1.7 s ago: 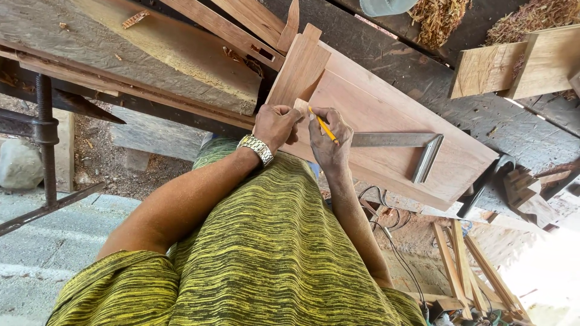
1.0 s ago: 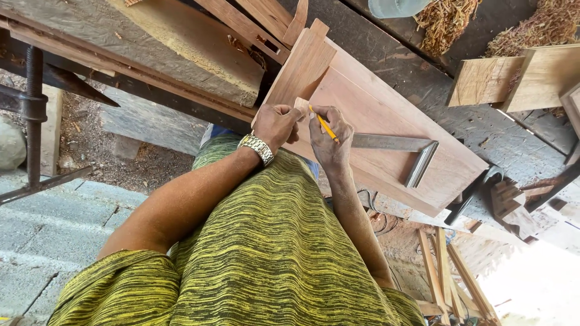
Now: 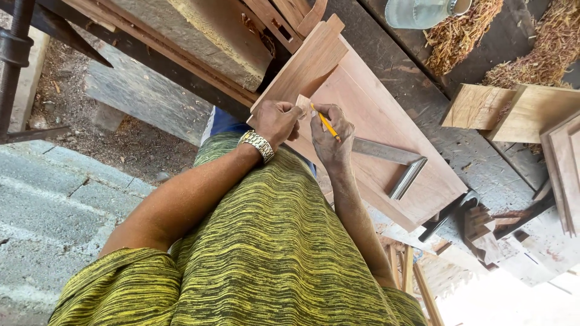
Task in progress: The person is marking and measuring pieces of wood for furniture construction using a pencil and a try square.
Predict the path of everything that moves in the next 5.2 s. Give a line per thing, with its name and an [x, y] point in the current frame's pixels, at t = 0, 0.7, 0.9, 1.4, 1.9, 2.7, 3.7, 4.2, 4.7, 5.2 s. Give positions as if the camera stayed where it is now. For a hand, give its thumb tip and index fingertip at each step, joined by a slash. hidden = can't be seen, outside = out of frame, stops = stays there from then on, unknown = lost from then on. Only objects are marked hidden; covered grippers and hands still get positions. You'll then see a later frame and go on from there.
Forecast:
yellow pencil: [327, 125] [329, 124] [330, 124] [330, 124] [329, 125] [327, 129] [323, 136] [321, 139] [320, 142] [318, 144]
small wooden block: [304, 103] [303, 104] [303, 105] [304, 105] [303, 107] [301, 111] [297, 117] [297, 119] [296, 121] [294, 123]
left hand: [302, 107]/[303, 117] [302, 108]/[304, 119] [303, 109]/[304, 119] [303, 109]/[304, 120] [303, 111]/[304, 121] [300, 116]/[302, 125] [296, 121]/[298, 131] [296, 122]/[296, 133] [294, 125]/[295, 134] [292, 126]/[293, 136]
right hand: [316, 113]/[319, 107] [316, 113]/[318, 107] [316, 114]/[318, 107] [316, 114]/[318, 108] [315, 116]/[317, 110] [314, 120]/[316, 114] [311, 128]/[312, 121] [311, 129]/[312, 123] [310, 131]/[311, 125] [308, 134]/[310, 127]

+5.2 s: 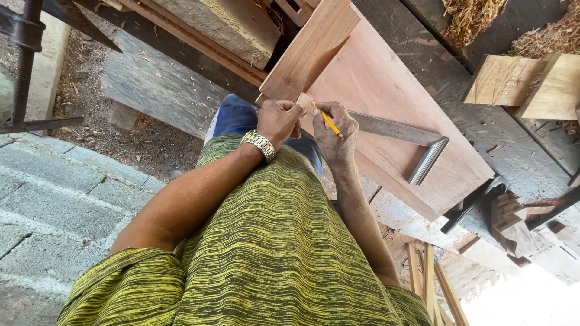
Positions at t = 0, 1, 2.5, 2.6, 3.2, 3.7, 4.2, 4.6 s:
yellow pencil: [330, 122] [325, 128] [322, 132] [322, 132] [318, 147] [409, 176] [450, 166] [464, 156]
small wooden block: [304, 102] [301, 105] [300, 108] [300, 108] [294, 116] [211, 22] [246, 129] [256, 124]
left hand: [303, 106]/[304, 116] [300, 109]/[299, 120] [298, 112]/[296, 122] [298, 113]/[296, 123] [293, 121]/[290, 133] [208, 36]/[218, 49] [247, 131]/[243, 140] [257, 173]/[261, 176]
right hand: [319, 112]/[321, 105] [316, 116]/[318, 111] [313, 119]/[315, 113] [312, 120]/[314, 114] [307, 132]/[309, 128] [404, 150]/[400, 143] [438, 151]/[449, 144] [448, 145]/[464, 136]

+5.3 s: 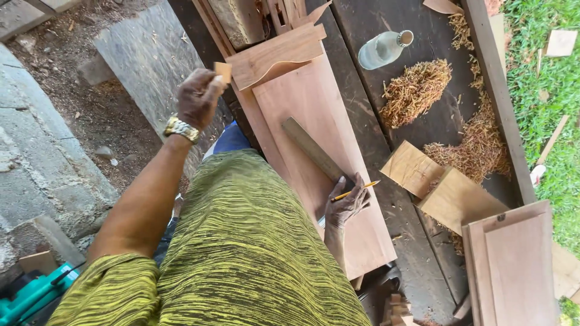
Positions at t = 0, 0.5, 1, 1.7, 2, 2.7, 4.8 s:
yellow pencil: [354, 191] [356, 194] [356, 191] [369, 190] [381, 191] hidden hidden
small wooden block: [223, 72] [267, 63] [271, 66] [270, 66] [270, 65] [271, 61] [271, 60]
left hand: [215, 78]/[218, 78] [264, 70]/[262, 66] [267, 72]/[265, 71] [266, 73]/[264, 73] [265, 73]/[263, 73] [266, 68]/[263, 67] [268, 65]/[264, 64]
right hand: [343, 178]/[359, 173] [344, 179]/[359, 175] [345, 179]/[361, 175] [364, 195]/[386, 178] [377, 195]/[395, 177] [488, 275]/[528, 300] unknown

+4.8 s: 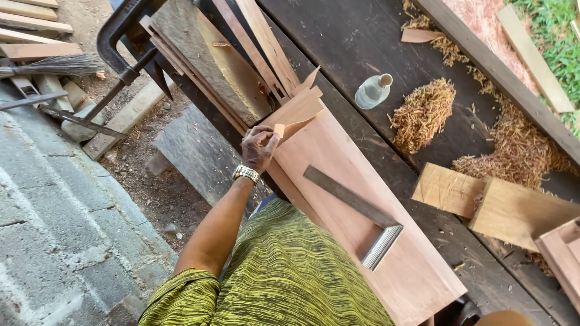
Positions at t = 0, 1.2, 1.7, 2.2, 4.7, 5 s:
yellow pencil: hidden hidden hidden hidden [335, 197] [328, 210]
small wooden block: [278, 131] [226, 72] [255, 55] [282, 65] [281, 56] [281, 56]
left hand: [277, 136]/[274, 136] [225, 75]/[220, 77] [249, 56]/[249, 58] [288, 69]/[279, 69] unknown

